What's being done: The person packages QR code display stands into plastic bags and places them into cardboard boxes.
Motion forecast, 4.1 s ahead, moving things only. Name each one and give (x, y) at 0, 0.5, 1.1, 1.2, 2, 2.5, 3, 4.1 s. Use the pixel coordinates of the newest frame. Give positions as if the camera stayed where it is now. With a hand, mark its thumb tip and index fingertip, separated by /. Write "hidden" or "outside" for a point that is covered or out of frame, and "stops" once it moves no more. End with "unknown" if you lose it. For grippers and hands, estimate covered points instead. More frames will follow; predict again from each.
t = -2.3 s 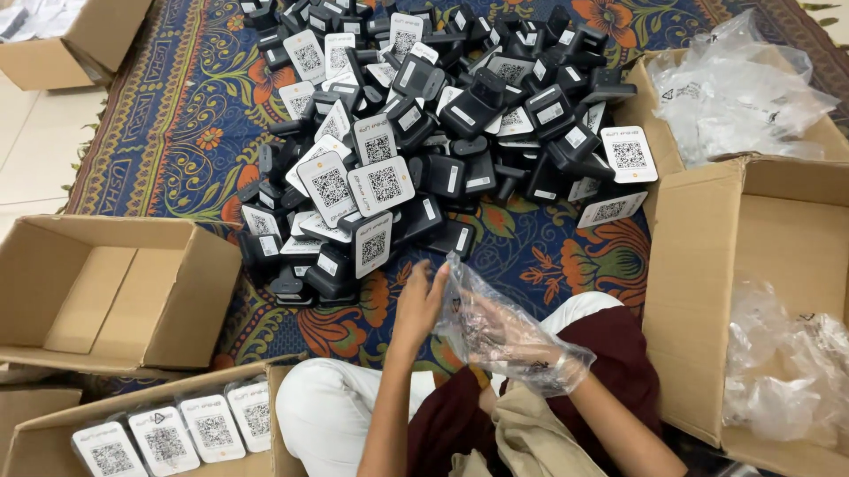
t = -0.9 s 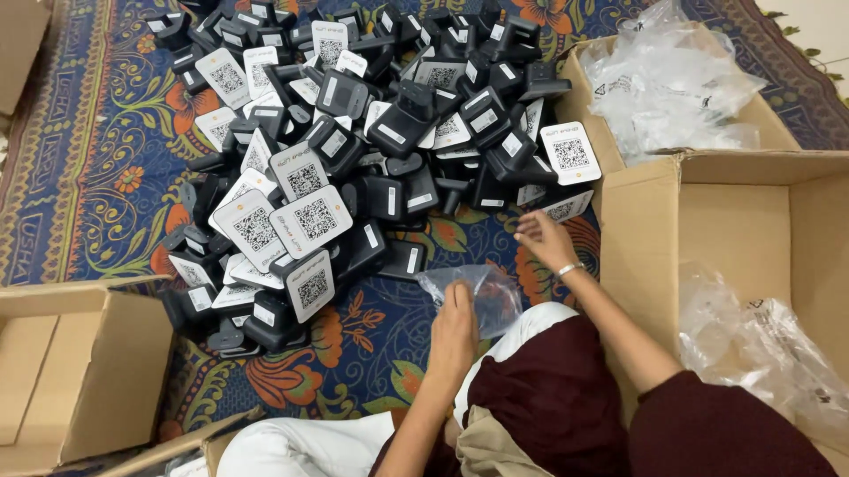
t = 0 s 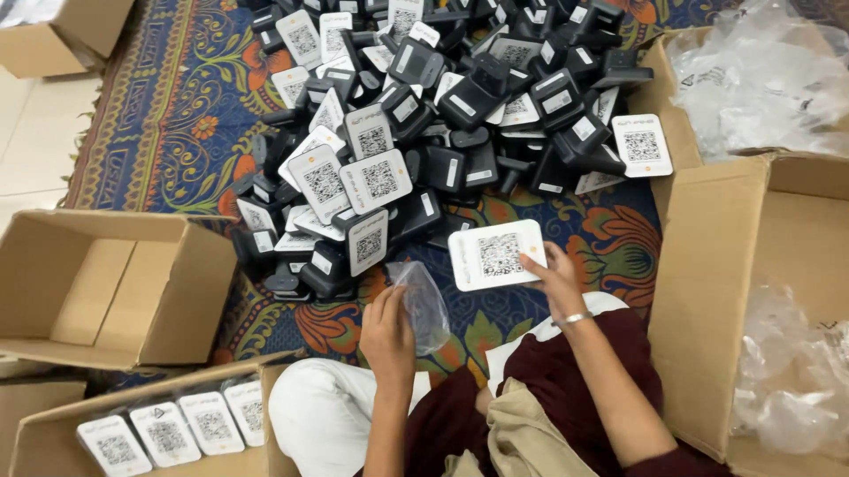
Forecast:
clear plastic bag: (419, 305) (441, 308) (443, 325) (446, 324) (458, 341) (456, 321) (462, 320) (469, 328)
black QR code stand with white face: (497, 256) (502, 309) (446, 330) (445, 330) (452, 354) (447, 347) (455, 343) (467, 333)
left hand: (401, 305)/(403, 288) (435, 315)/(443, 285) (473, 348)/(485, 300) (484, 350)/(495, 304) (429, 336)/(435, 297) (410, 286)/(414, 277) (438, 304)/(431, 282) (474, 317)/(460, 304)
right hand: (517, 262)/(523, 249) (536, 316)/(521, 297) (494, 339)/(490, 320) (492, 335)/(487, 314) (483, 318)/(460, 309) (510, 308)/(508, 302) (483, 329)/(487, 301) (487, 296)/(488, 294)

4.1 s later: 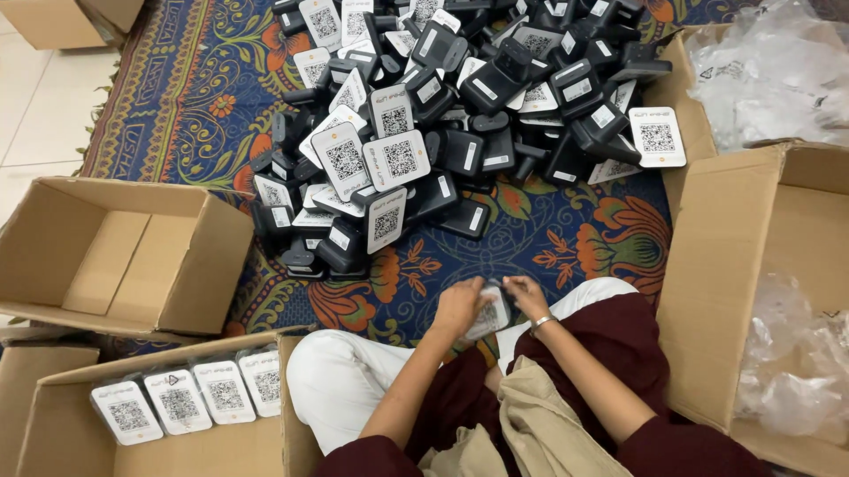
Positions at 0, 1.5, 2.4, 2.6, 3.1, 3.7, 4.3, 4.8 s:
clear plastic bag: (487, 310) (251, 417) (244, 441) (244, 441) hidden hidden hidden hidden
black QR code stand with white face: (486, 314) (253, 418) (245, 445) (245, 445) hidden hidden hidden hidden
clear plastic bag: hidden hidden hidden hidden hidden (716, 331) (646, 271) (487, 258)
left hand: (493, 299)/(480, 285) (265, 434)/(257, 401) (227, 328)/(202, 316) (344, 283)/(331, 261) (643, 346)/(651, 318) (680, 361)/(694, 341) (598, 311)/(590, 290) (447, 267)/(448, 264)
right hand: (504, 282)/(504, 281) (269, 404)/(250, 378) (289, 375)/(274, 355) (401, 319)/(391, 299) (670, 337)/(674, 323) (680, 359)/(746, 349) (588, 329)/(633, 310) (524, 252)/(544, 239)

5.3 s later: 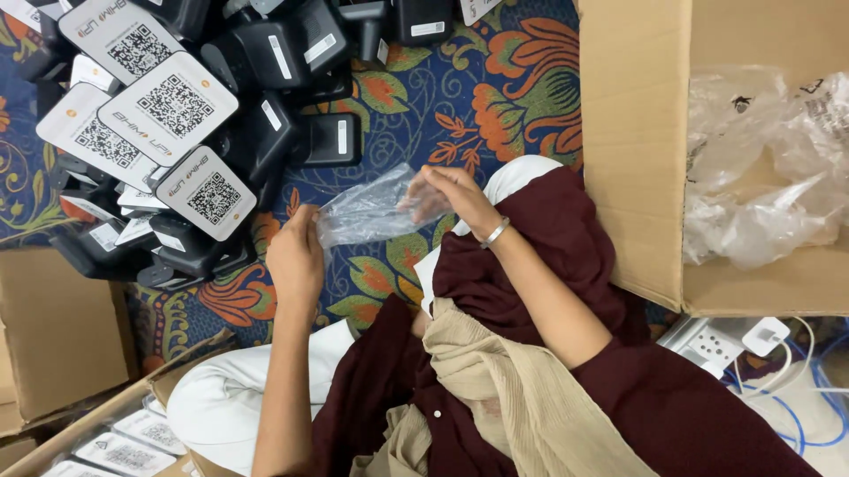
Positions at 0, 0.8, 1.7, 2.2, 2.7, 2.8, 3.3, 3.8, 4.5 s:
clear plastic bag: (378, 209) (423, 227) (413, 198) (411, 225) (342, 184) (341, 181) (350, 169) (363, 160) (417, 157)
left hand: (312, 217)/(317, 214) (381, 191)/(385, 185) (348, 186)/(352, 171) (339, 174)/(335, 176) (253, 163)/(242, 164) (258, 160)/(235, 157) (434, 186)/(396, 139) (423, 194)/(420, 158) (420, 167)/(418, 136)
right hand: (424, 174)/(411, 194) (402, 255)/(378, 239) (403, 230)/(400, 144) (419, 251)/(390, 160) (419, 227)/(423, 131) (418, 226)/(430, 127) (416, 222)/(442, 122) (419, 208)/(445, 116) (474, 60)/(470, 30)

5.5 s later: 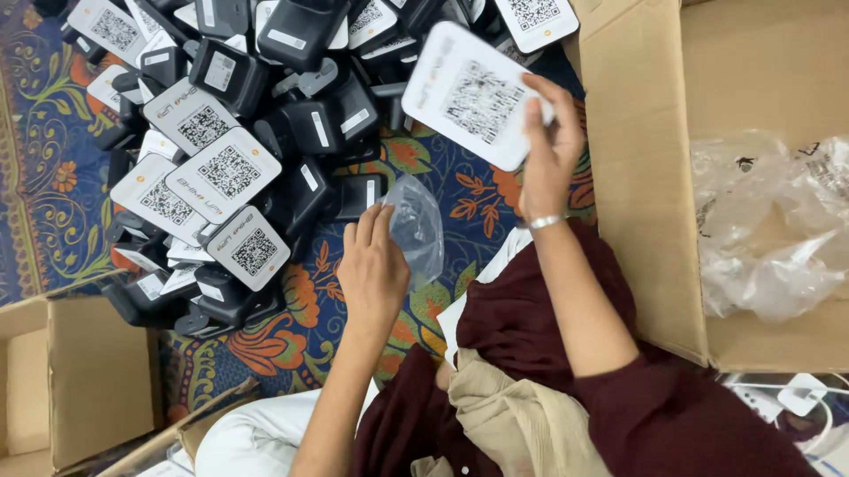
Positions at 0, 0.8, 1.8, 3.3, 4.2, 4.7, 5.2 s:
clear plastic bag: (414, 231) (395, 260) (418, 287) (413, 282) (428, 282) (384, 274) (227, 431)
black QR code stand with white face: (478, 95) (446, 272) (397, 303) (411, 300) (426, 290) (383, 284) (221, 453)
left hand: (385, 240)/(386, 206) (366, 279)/(372, 239) (436, 318)/(427, 259) (405, 257)/(409, 244) (430, 282)/(416, 266) (341, 288)/(353, 275) outside/(199, 448)
right hand: (525, 102)/(520, 80) (494, 231)/(484, 223) (422, 278)/(426, 266) (433, 278)/(432, 267) (441, 238)/(442, 237) (431, 272)/(423, 245) (273, 442)/(246, 377)

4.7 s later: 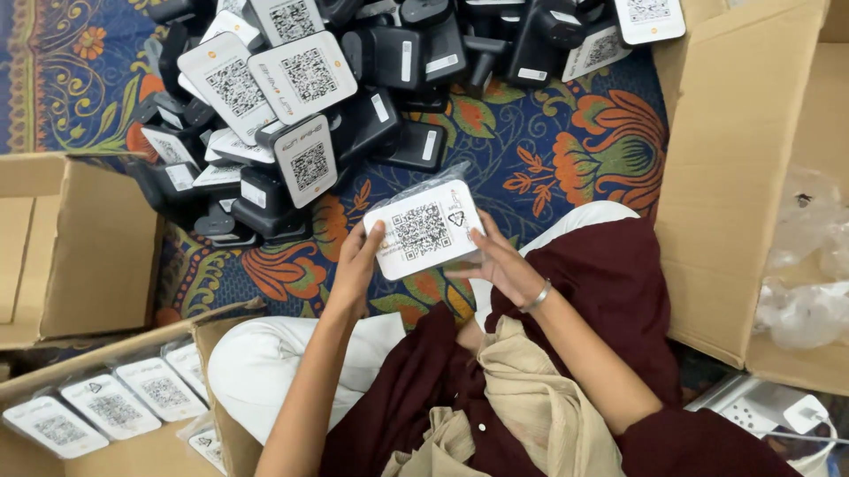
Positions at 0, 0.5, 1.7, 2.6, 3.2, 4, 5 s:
clear plastic bag: (423, 223) (245, 319) (179, 454) hidden hidden hidden hidden
black QR code stand with white face: (423, 229) (252, 327) (180, 456) hidden hidden hidden hidden
clear plastic bag: hidden hidden hidden hidden (809, 206) (482, 190) (475, 189)
left hand: (380, 223)/(390, 217) (214, 366)/(207, 330) (155, 409)/(122, 403) (615, 227)/(622, 186) (711, 229)/(713, 187) (452, 168)/(444, 185) (438, 153)/(434, 157)
right hand: (473, 230)/(465, 208) (291, 338)/(278, 272) (199, 439)/(169, 428) (679, 212)/(678, 197) (760, 228)/(794, 206) (529, 188)/(534, 175) (524, 195)/(519, 205)

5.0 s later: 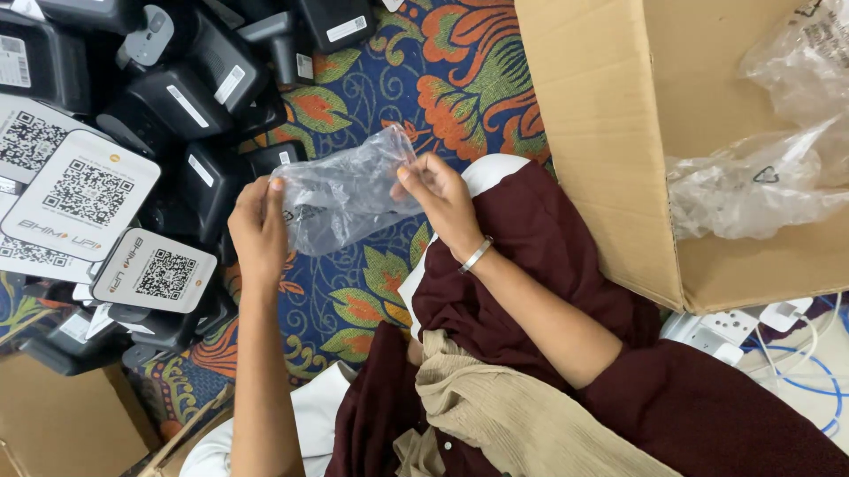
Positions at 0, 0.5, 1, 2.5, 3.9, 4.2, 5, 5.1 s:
clear plastic bag: (345, 193) (351, 198) (351, 201) (409, 215) (358, 167) (380, 167) (348, 132) (346, 134)
left hand: (276, 180)/(282, 180) (278, 182)/(279, 175) (276, 181)/(278, 174) (412, 204)/(439, 171) (440, 190)/(396, 153) (353, 179)/(367, 155) (322, 142)/(318, 102) (326, 141)/(323, 100)
right hand: (401, 172)/(406, 183) (411, 164)/(404, 180) (416, 164)/(402, 185) (398, 239)/(380, 214) (394, 221)/(403, 162) (412, 182)/(402, 159) (297, 64)/(355, 1) (293, 60)/(354, 0)

